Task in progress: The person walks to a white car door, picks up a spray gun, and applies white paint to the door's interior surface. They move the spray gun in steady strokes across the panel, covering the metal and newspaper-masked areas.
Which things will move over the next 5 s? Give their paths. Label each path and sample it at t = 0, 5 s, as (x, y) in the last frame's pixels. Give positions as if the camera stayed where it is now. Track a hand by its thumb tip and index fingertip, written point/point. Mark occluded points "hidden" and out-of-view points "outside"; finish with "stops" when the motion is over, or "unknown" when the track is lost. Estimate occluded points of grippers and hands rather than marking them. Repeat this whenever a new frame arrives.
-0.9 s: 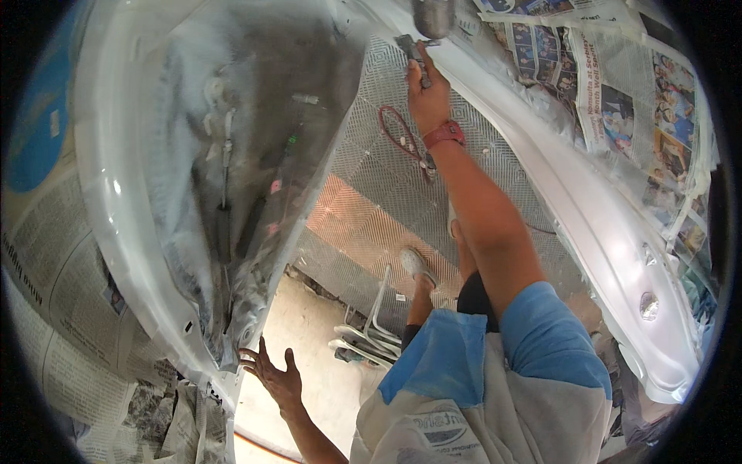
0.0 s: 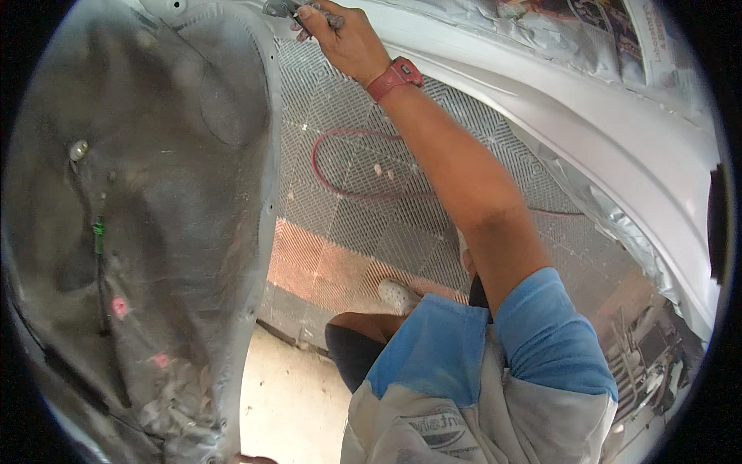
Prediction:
metal spray gun with paint cup: (296, 10) (539, 248)
red air hose: (319, 162) (432, 312)
right hand: (297, 18)/(297, 3) (499, 260)/(532, 239)

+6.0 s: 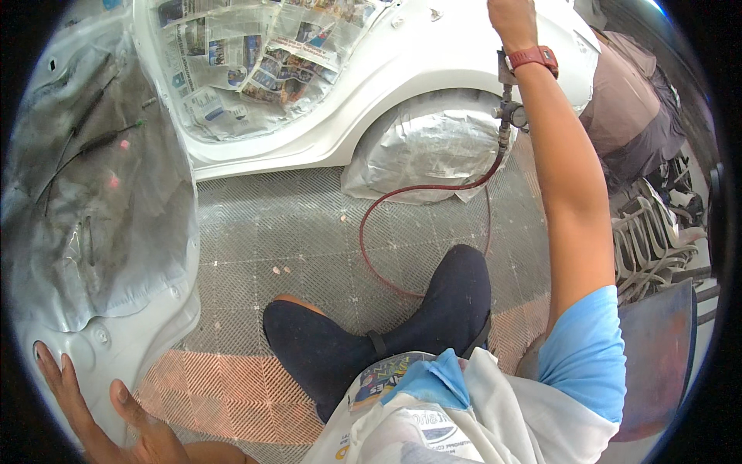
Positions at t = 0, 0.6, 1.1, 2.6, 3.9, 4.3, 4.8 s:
metal spray gun with paint cup: (507, 64) (410, 22) (414, 19) (448, 28) (432, 166) (425, 175) (397, 188)
white rear car door: (99, 226) (103, 233) (110, 230) (148, 221) (252, 69) (324, 77) (334, 93)
red air hose: (388, 195) (385, 241) (384, 243) (428, 238) (419, 276) (411, 290) (423, 297)
left hand: (96, 388)/(55, 355) (113, 370)/(83, 345) (170, 363)/(131, 339) (370, 318)/(340, 273) (351, 302)/(352, 250) (365, 255)/(374, 209) (347, 262)/(357, 213)
right hand: outside (395, 32)/(400, 29) (400, 25)/(405, 25) (438, 35)/(445, 29) (442, 198)/(419, 174) (445, 196)/(414, 187) (416, 204)/(388, 215)

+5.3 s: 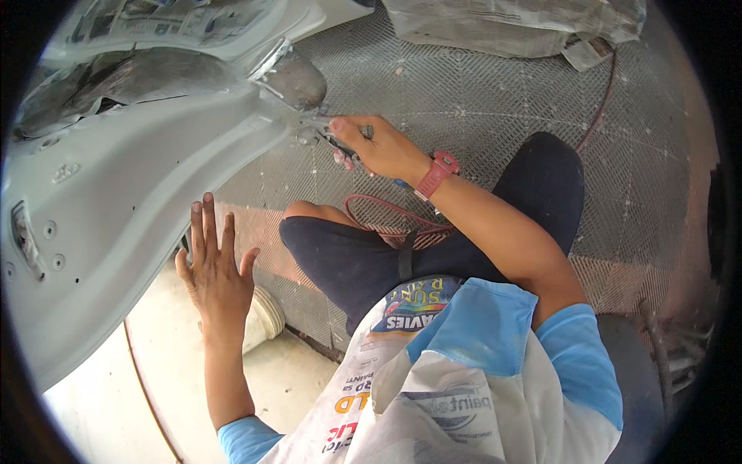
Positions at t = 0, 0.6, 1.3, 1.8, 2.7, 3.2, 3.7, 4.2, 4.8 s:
metal spray gun with paint cup: (306, 107) (336, 102) (335, 109) (330, 120) (331, 119) (335, 117) (337, 115) (307, 152) (320, 87)
white rear car door: (122, 191) (133, 191) (138, 214) (137, 218) (139, 211) (137, 212) (137, 220) (139, 203) (141, 190)
red air hose: (377, 203) (353, 182) (342, 178) (343, 183) (345, 180) (346, 179) (347, 181) (355, 212) (347, 183)
left hand: (257, 250)/(231, 217) (272, 244)/(238, 223) (268, 145)/(271, 165) (272, 145)/(279, 160) (270, 139)/(281, 144) (268, 145)/(277, 149) (276, 165)/(279, 157) (211, 327)/(168, 332) (211, 277)/(147, 312)
right hand: (330, 125)/(321, 136) (348, 123)/(342, 117) (350, 129)/(342, 121) (348, 138)/(337, 129) (345, 139)/(337, 131) (350, 133)/(343, 127) (354, 132)/(343, 125) (334, 156)/(334, 178) (321, 89)/(325, 101)

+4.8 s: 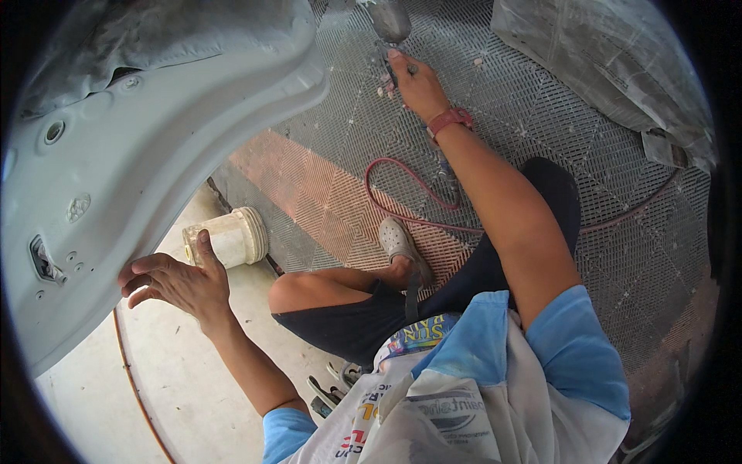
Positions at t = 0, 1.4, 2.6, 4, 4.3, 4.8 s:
metal spray gun with paint cup: (390, 49) (196, 221) hidden hidden hidden (126, 405)
white rear car door: (133, 145) (40, 268) hidden (39, 332) hidden hidden
red air hose: (380, 162) (640, 350) outside hidden hidden hidden
left hand: (204, 232)/(127, 269) (384, 262)/(376, 263) (299, 149)/(281, 91) (284, 182)/(253, 153) (288, 176)/(256, 149) (275, 190)/(242, 163)
right hand: (390, 53)/(387, 65) (261, 292)/(224, 217) unknown

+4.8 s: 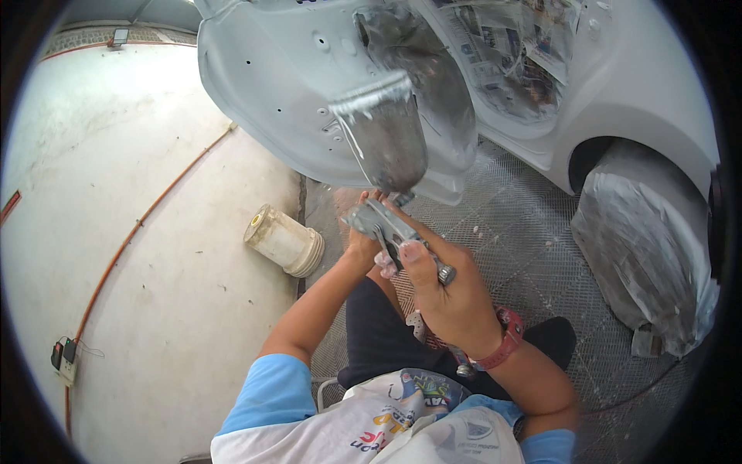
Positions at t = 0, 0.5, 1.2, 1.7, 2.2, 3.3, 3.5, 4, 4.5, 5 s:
metal spray gun with paint cup: (386, 191) (333, 117) (499, 207) (527, 210) (656, 134) (666, 161) (607, 199) (658, 104) (527, 55) (670, 88)
red air hose: (626, 397) (622, 396) (451, 278) (456, 276) (514, 278) (554, 278) (526, 274) (495, 229) (475, 226) (480, 222)
left hand: (394, 229)/(394, 197) (407, 279)/(402, 257) (367, 291)/(360, 275) (361, 290)/(355, 275) (387, 277)/(381, 262) (397, 275)/(391, 261) (398, 271)/(395, 257) (419, 260)/(413, 248) (428, 259)/(422, 247) (439, 246)/(434, 235)
right hand: (396, 244)/(387, 210) (344, 116)/(327, 146) (503, 225)/(486, 237) (523, 220)/(508, 227) (700, 183)/(646, 171) (665, 217)/(659, 183) (606, 247)/(611, 211) (657, 138)/(633, 129) (523, 73)/(526, 68) (683, 124)/(669, 102)

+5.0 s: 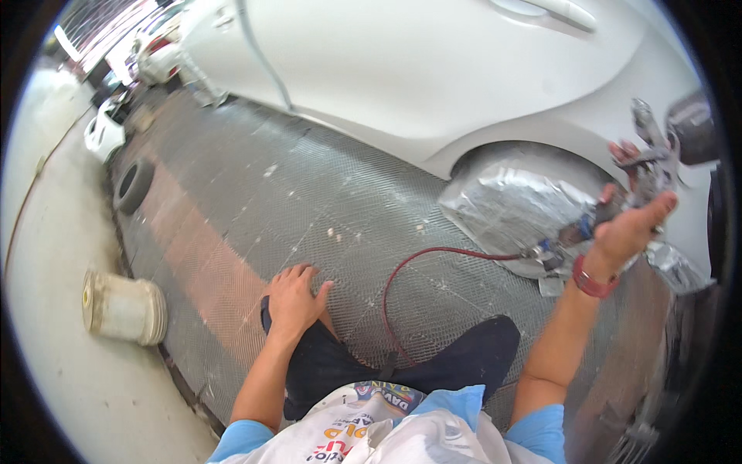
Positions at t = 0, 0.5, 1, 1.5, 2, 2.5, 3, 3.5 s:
metal spray gun with paint cup: (661, 151) (524, 80) (448, 118) (195, 59) (126, 30) outside outside outside
red air hose: (406, 261) (411, 217) (327, 175) hidden hidden hidden hidden hidden
left hand: (328, 285)/(313, 271) (333, 268)/(319, 255) (317, 251)/(310, 244) unknown
right hand: (675, 194)/(645, 148) (545, 117)/(517, 96) (411, 184)/(430, 143) (120, 115)/(181, 89) (84, 73)/(117, 41) (157, 26)/(175, 27) outside outside

